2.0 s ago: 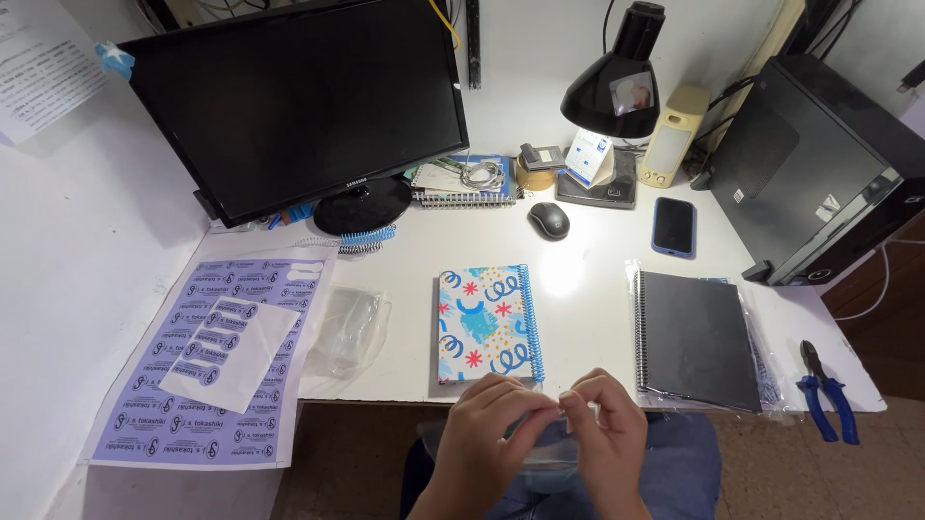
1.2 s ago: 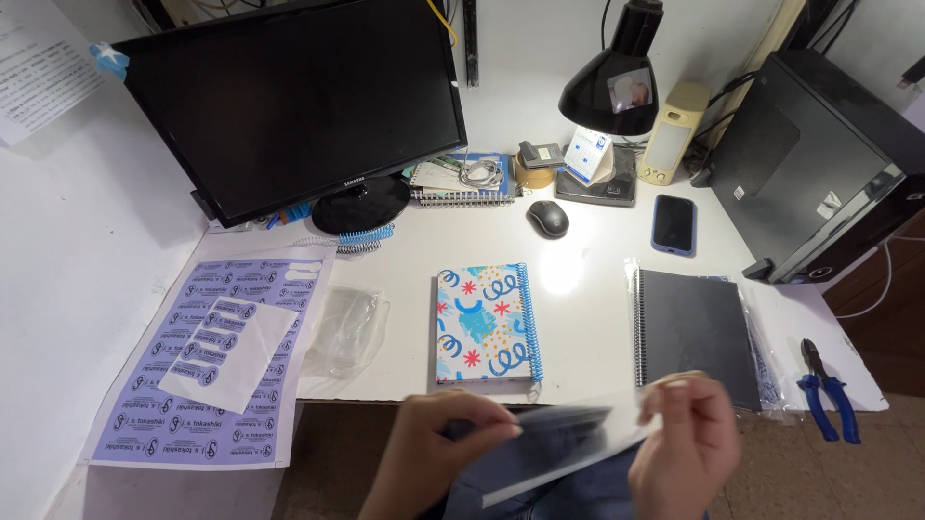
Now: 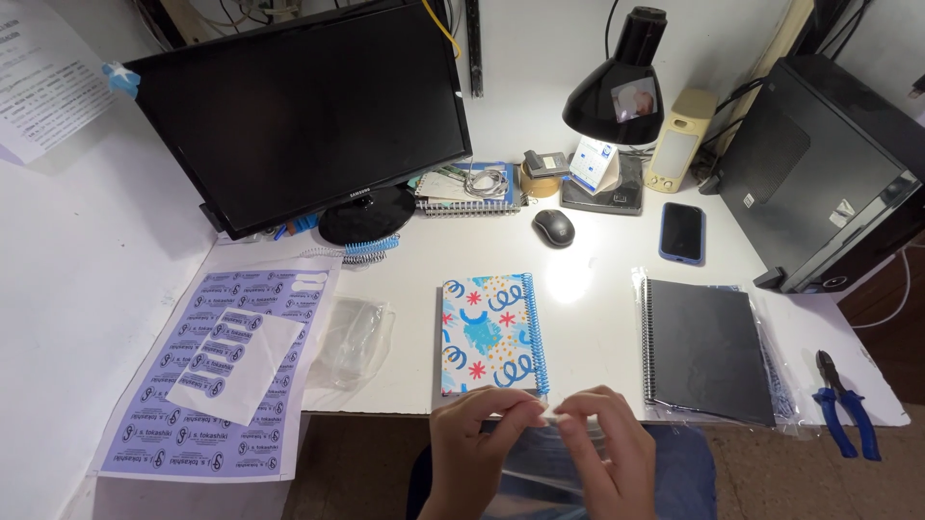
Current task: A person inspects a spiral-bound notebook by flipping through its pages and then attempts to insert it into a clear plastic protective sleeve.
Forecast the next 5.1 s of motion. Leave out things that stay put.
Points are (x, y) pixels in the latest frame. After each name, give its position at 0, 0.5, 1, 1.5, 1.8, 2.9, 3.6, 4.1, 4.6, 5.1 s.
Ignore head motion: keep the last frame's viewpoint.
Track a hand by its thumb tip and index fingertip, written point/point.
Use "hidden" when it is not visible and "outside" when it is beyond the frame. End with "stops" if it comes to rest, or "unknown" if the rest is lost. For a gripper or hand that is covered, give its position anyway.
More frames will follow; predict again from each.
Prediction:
clear plastic sleeve: (543, 469) (555, 462) (576, 458) (585, 432) (560, 445) (533, 459) (542, 465) (544, 471) (582, 459) (564, 447)
left hand: (535, 403)/(538, 415) (535, 417)/(545, 412) (499, 443)/(501, 446) (483, 411)/(485, 399) (529, 412)/(525, 409) (523, 403)/(518, 417) (538, 419)/(528, 420) (541, 404)/(518, 430) (594, 412)/(579, 394) (582, 446)/(575, 392)
right hand: (567, 416)/(557, 419) (574, 398)/(572, 401) (682, 360)/(660, 391) (724, 359)/(703, 366) (608, 394)/(597, 371) (537, 419)/(542, 422) (553, 408)/(552, 429) (587, 408)/(554, 410) (597, 433)/(570, 384) (591, 458)/(572, 390)

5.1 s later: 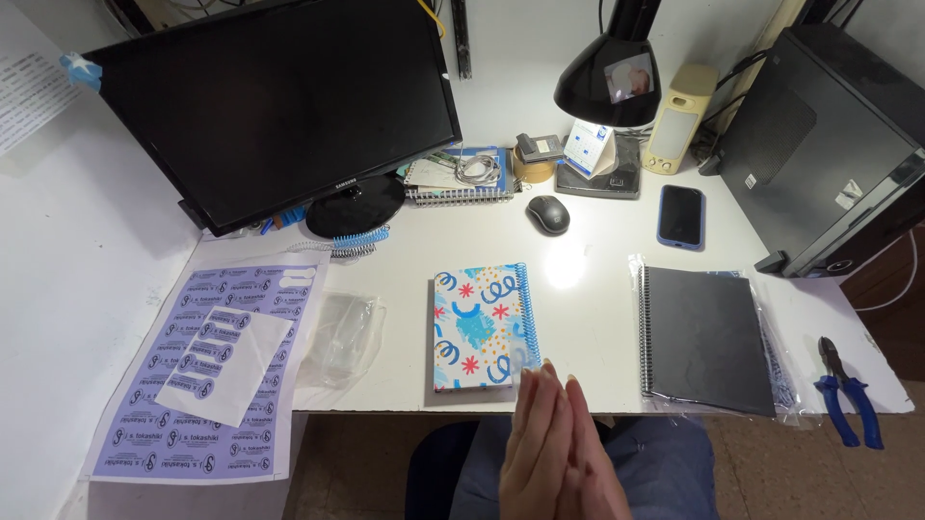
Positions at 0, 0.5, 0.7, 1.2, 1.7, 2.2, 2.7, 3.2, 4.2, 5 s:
clear plastic sleeve: (556, 455) (549, 463) (550, 466) (563, 436) (574, 355) (599, 298) (587, 292) (591, 291) (586, 287) (581, 300)
left hand: (574, 459)/(567, 398) (520, 404)/(529, 375) (531, 410)/(539, 402) (554, 363)/(540, 391) (594, 303)/(595, 305) (616, 257)/(614, 270) (596, 278)/(562, 252) (605, 294)/(610, 281) (593, 258)/(591, 260) (602, 289)/(599, 284)
right hand: (586, 465)/(566, 391) (557, 419)/(554, 373) (569, 400)/(579, 362) (591, 351)/(583, 381) (606, 303)/(604, 309) (656, 271)/(627, 299) (621, 275)/(601, 273) (639, 270)/(615, 302) (651, 295)/(662, 306) (638, 286)/(654, 301)

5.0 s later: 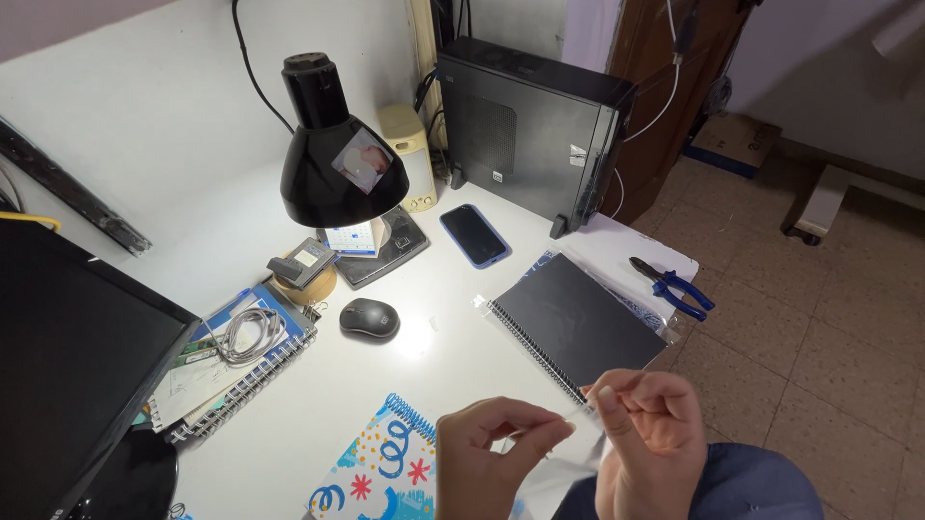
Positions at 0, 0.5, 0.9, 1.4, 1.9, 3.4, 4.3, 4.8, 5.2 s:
clear plastic sleeve: (564, 462) (556, 459) (551, 435) (547, 421) (523, 410) (547, 489) (537, 491) (541, 495) (545, 505)
left hand: (569, 427)/(560, 423) (513, 393)/(529, 386) (445, 368)/(427, 347) (406, 351)/(408, 355) (378, 356)/(381, 339) (535, 412)/(547, 441) (528, 410)/(517, 454) (527, 405)/(524, 413) (525, 403)/(526, 438)
right hand: (598, 393)/(630, 401) (605, 403)/(594, 384) (688, 389)/(683, 380) (706, 366)/(687, 380) (689, 365)/(667, 331) (563, 416)/(563, 444) (544, 424)/(541, 439) (539, 427)/(536, 418) (538, 432)/(534, 435)

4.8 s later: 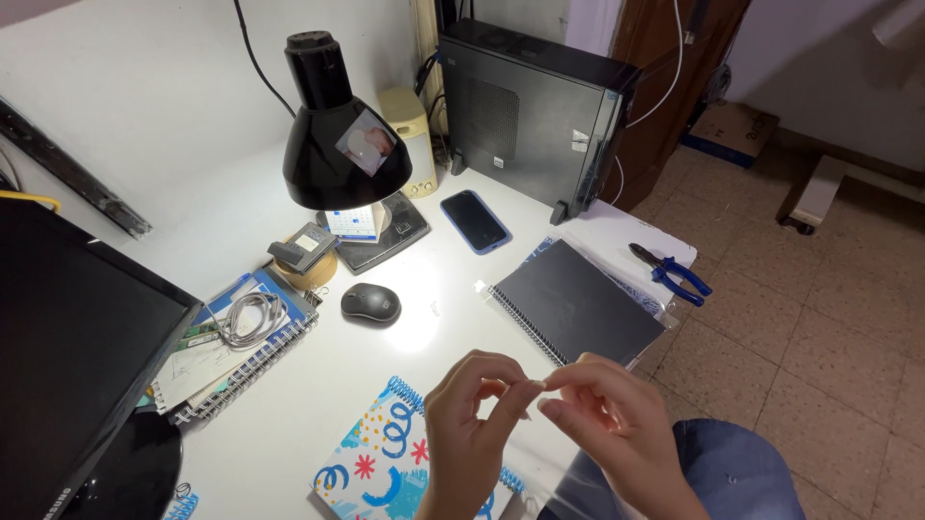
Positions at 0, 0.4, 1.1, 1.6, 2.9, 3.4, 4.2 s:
clear plastic sleeve: (546, 465) (550, 475) (545, 461) (584, 514) outside outside outside
colorful patterned spiral notebook: (405, 462) (405, 462) (405, 462) (405, 462) outside outside outside
left hand: (533, 380)/(531, 388) (531, 378)/(531, 411) (465, 345)/(476, 394) (486, 425)/(492, 452) outside outside outside
right hand: (545, 401)/(541, 393) (542, 407)/(538, 410) (611, 397)/(564, 388) (649, 433)/(652, 449) outside outside outside

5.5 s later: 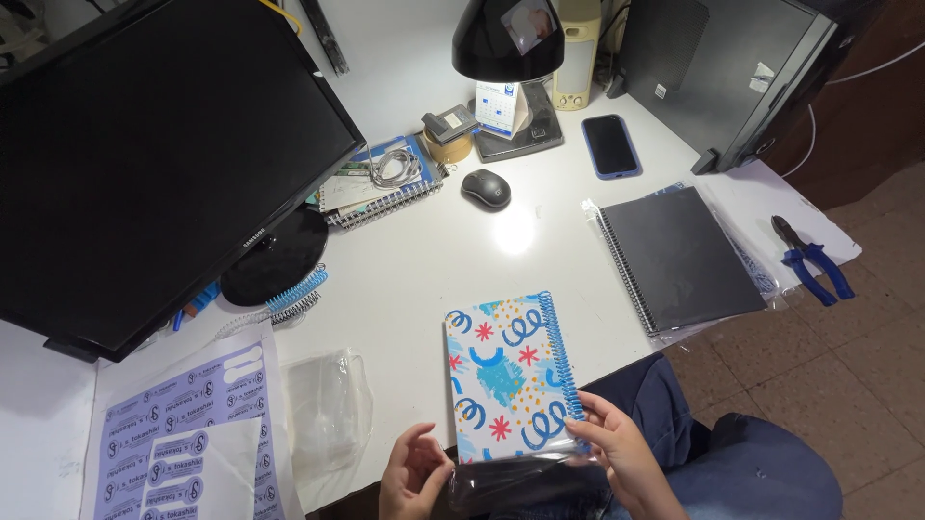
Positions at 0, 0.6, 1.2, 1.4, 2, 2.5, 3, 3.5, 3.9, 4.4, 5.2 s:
clear plastic sleeve: (523, 484) (533, 484) (538, 489) (544, 485) (549, 484) (545, 471) (551, 469) (548, 459) (555, 442) (591, 403) (599, 428)
colorful patterned spiral notebook: (512, 378) (514, 380) (518, 392) (519, 389) (517, 392) (514, 390) (516, 390) (516, 384) (522, 340) (578, 256) (586, 284)
left hand: (452, 466)/(437, 426) (459, 443)/(452, 421) (484, 457)/(492, 466) (481, 449)/(489, 458) (489, 442)/(489, 452) (487, 438)/(491, 452) (493, 439)/(491, 448) (497, 433)/(497, 443) (504, 418)/(498, 403) (525, 370)/(516, 336) (530, 349)/(519, 310)
right hand: (566, 420)/(566, 394) (571, 419)/(573, 396) (566, 449)/(559, 436) (571, 436)/(574, 411) (592, 426)/(598, 436) (594, 442)/(594, 433) (591, 410)/(590, 407) (586, 417)/(574, 422) (605, 394)/(602, 368) (674, 355)/(682, 311) (708, 345)/(716, 306)

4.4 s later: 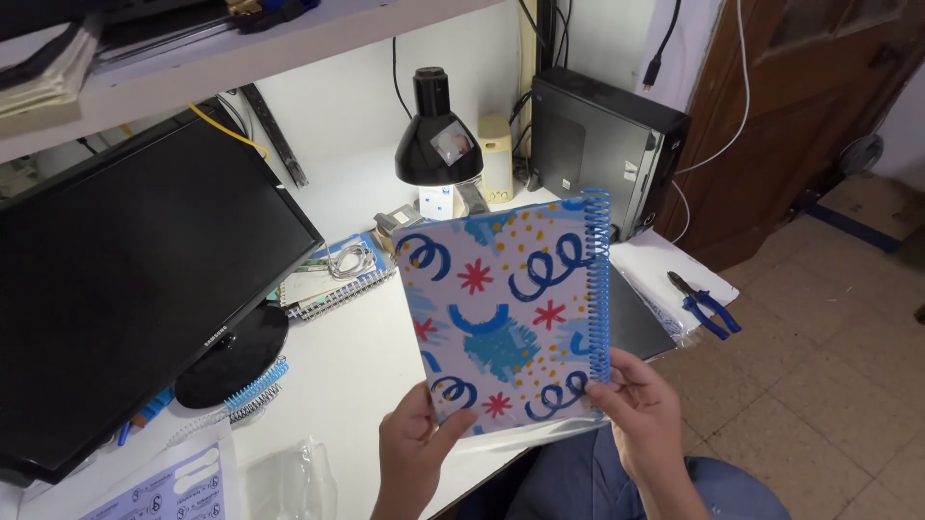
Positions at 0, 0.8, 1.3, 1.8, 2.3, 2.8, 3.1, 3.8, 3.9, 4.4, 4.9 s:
clear plastic sleeve: (532, 436) (539, 454) (543, 452) (552, 442) (530, 443) (528, 430) (523, 432) (550, 419) (548, 428) (510, 407) (517, 394)
colorful patterned spiral notebook: (506, 315) (513, 335) (514, 340) (519, 334) (504, 341) (506, 362) (475, 364) (475, 356) (472, 358) (428, 331) (424, 320)
left hand: (472, 412)/(464, 387) (473, 390)/(463, 362) (463, 379)/(461, 353) (469, 384)/(460, 356) (453, 370)/(448, 347) (491, 420)/(475, 389) (457, 409)/(437, 383) (464, 412)/(438, 367) (455, 410)/(441, 370) (399, 375)/(385, 344) (395, 366)/(376, 339)
right hand: (590, 385)/(592, 349) (611, 371)/(613, 341) (623, 363)/(617, 337) (641, 348)/(646, 331) (577, 381)/(583, 338) (568, 397)/(578, 360) (588, 383)/(579, 376) (604, 374)/(599, 378) (603, 363)/(597, 371) (580, 385)/(568, 390) (582, 372)/(567, 353)

